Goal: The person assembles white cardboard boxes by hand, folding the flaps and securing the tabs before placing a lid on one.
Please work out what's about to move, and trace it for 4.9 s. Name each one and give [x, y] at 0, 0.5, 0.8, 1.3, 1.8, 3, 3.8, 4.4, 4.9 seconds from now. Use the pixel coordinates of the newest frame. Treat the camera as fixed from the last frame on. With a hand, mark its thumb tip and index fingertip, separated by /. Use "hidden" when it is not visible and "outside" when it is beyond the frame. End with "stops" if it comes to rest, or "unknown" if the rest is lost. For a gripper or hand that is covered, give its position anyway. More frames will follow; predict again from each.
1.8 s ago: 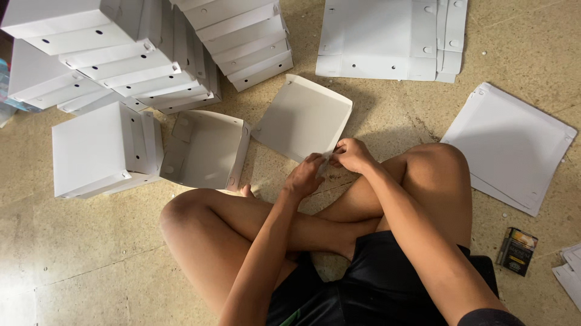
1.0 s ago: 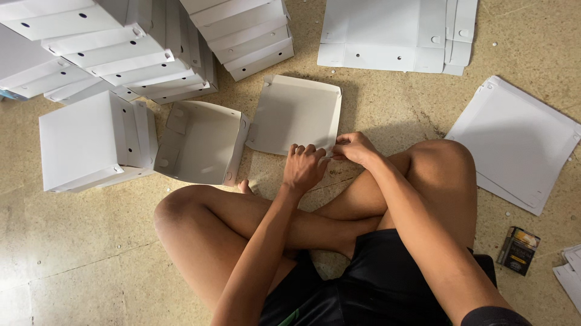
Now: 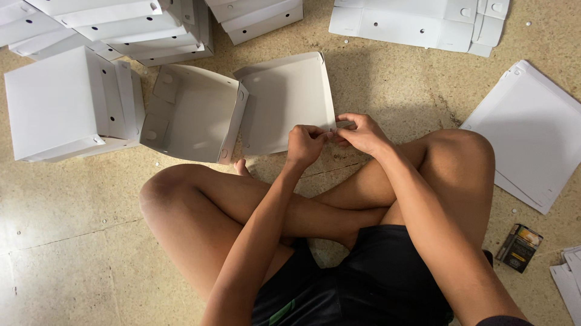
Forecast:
shallow white cardboard box lid: [285, 102] [286, 95] [285, 92] [282, 94] [297, 106] [308, 86] [296, 114] [290, 112] [286, 104]
left hand: [331, 135]/[329, 135] [326, 125]/[327, 122] [330, 124]/[328, 121] [331, 125]/[328, 124] [313, 131]/[320, 117] [323, 139]/[330, 133] [342, 131]/[339, 115] [344, 112]/[343, 111] [340, 105]/[341, 101]
right hand: [333, 130]/[332, 121] [336, 123]/[336, 109] [334, 123]/[336, 106] [331, 123]/[329, 118] [349, 127]/[349, 121] [337, 129]/[339, 129] [345, 114]/[352, 113] [349, 120]/[351, 113] [341, 109]/[338, 114]

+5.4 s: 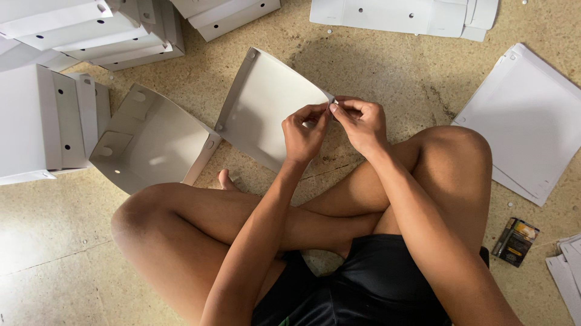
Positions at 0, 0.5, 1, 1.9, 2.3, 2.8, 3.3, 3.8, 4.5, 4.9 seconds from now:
shallow white cardboard box lid: [271, 106] [275, 109] [276, 107] [281, 106] [277, 105] [276, 107] [277, 109] [290, 117] [286, 99] [278, 91]
left hand: [328, 111]/[328, 105] [330, 110]/[335, 105] [333, 104]/[332, 100] [334, 102]/[336, 100] [333, 102]/[330, 95] [327, 98]/[330, 96] [329, 101]/[331, 99] [319, 129]/[319, 102] [310, 154]/[309, 159] [306, 140]/[303, 147]
right hand: [332, 106]/[332, 106] [334, 106]/[338, 107] [338, 103]/[340, 101] [339, 103]/[341, 99] [334, 105]/[337, 99] [331, 105]/[336, 99] [330, 106]/[333, 102] [357, 103]/[365, 85] [312, 152]/[318, 149] [320, 137]/[320, 135]

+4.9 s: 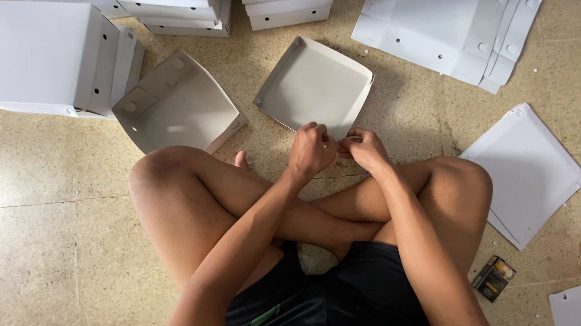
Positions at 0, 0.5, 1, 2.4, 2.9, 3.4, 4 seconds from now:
shallow white cardboard box lid: [314, 89] [308, 78] [286, 78] [347, 81] [343, 88] [315, 69] [319, 79]
left hand: [330, 139]/[325, 144] [332, 129]/[336, 130] [338, 127]/[338, 124] unknown
right hand: [341, 141]/[340, 139] [339, 132]/[345, 119] [340, 129]/[346, 114] [395, 107]/[394, 108] [381, 113]/[386, 116] [355, 99]/[359, 102] [359, 109]/[363, 112]

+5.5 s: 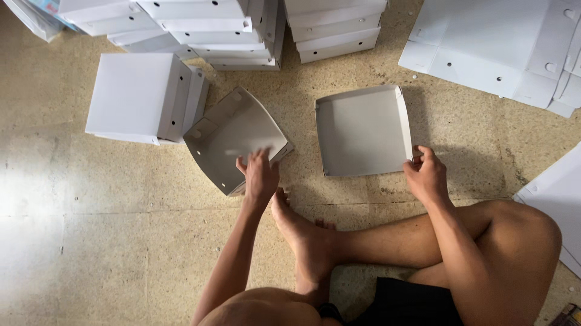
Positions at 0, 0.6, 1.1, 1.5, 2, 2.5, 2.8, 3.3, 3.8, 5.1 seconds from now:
shallow white cardboard box lid: [363, 131] [460, 118] [382, 82] [351, 111] [364, 89] [360, 112] [365, 128] [362, 127] [355, 120] [343, 118]
deep white cardboard box base: [237, 140] [319, 137] [348, 132] [355, 153] [362, 132] [363, 160] [364, 148] [362, 146] [355, 141] [344, 133]
left hand: [279, 163]/[269, 143] [332, 188]/[347, 179] [334, 175]/[290, 144] [335, 172]/[310, 142] [334, 169]/[311, 136] [336, 171]/[314, 141] [337, 170]/[303, 141] [324, 165]/[304, 135] [313, 161]/[302, 139] [330, 177]/[307, 137]
right hand: [403, 163]/[415, 150] [510, 160]/[509, 155] [424, 110]/[425, 86] [383, 155]/[375, 130] [413, 107]/[403, 84] [396, 158]/[385, 130] [387, 185]/[379, 163] [384, 183]/[376, 162] [381, 172]/[378, 141] [360, 180]/[358, 156]

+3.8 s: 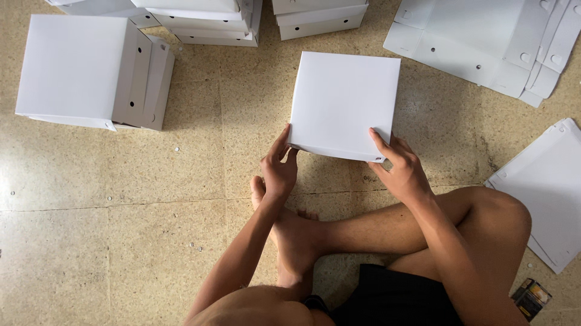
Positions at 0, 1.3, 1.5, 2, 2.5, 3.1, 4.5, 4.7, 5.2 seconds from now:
shallow white cardboard box lid: [345, 105] [327, 103] [324, 99] [318, 98] [319, 99] [323, 97] [337, 117] [337, 118] [357, 121]
deep white cardboard box base: [342, 127] [328, 119] [326, 115] [321, 116] [321, 114] [324, 112] [337, 129] [336, 130] [356, 131]
left hand: [298, 149]/[287, 125] [316, 165]/[292, 122] [329, 172]/[320, 134] [309, 156]/[299, 124] [300, 151]/[292, 125] [292, 153]/[287, 124] [308, 109]/[295, 72] [313, 112]/[306, 80] [254, 133]/[233, 113]
right hand: [369, 161]/[369, 129] [347, 168]/[347, 144] [337, 172]/[330, 146] [374, 133]/[370, 95] [361, 143]/[363, 113] [358, 145]/[356, 117] [355, 91]/[377, 54] [353, 98]/[373, 63] [383, 135]/[387, 133]

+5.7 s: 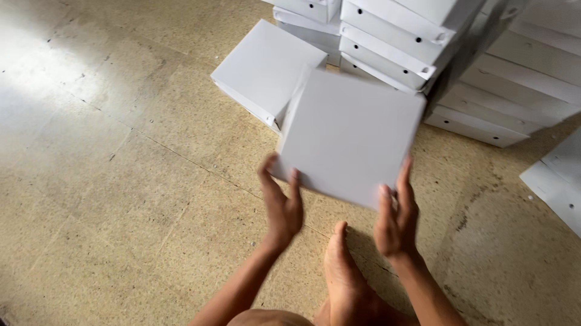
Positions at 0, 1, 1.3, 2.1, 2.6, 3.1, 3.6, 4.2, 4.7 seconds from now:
shallow white cardboard box lid: [352, 136] [250, 42] stops
deep white cardboard box base: [348, 147] [249, 64] stops
flat white cardboard box blank with holes: [558, 181] [558, 181] [558, 181] outside outside outside outside [539, 317] [532, 280]
left hand: [294, 170]/[277, 155] [404, 215]/[418, 189] [408, 280]/[435, 265] [416, 277]/[438, 260] [403, 276]/[423, 258] [400, 279]/[417, 258] [404, 273]/[420, 253] [390, 225]/[380, 206] [413, 295]/[433, 285]
right hand: [388, 189]/[409, 159] [453, 184]/[475, 169] [576, 254]/outside outside outside outside outside outside [498, 286]/[492, 276]

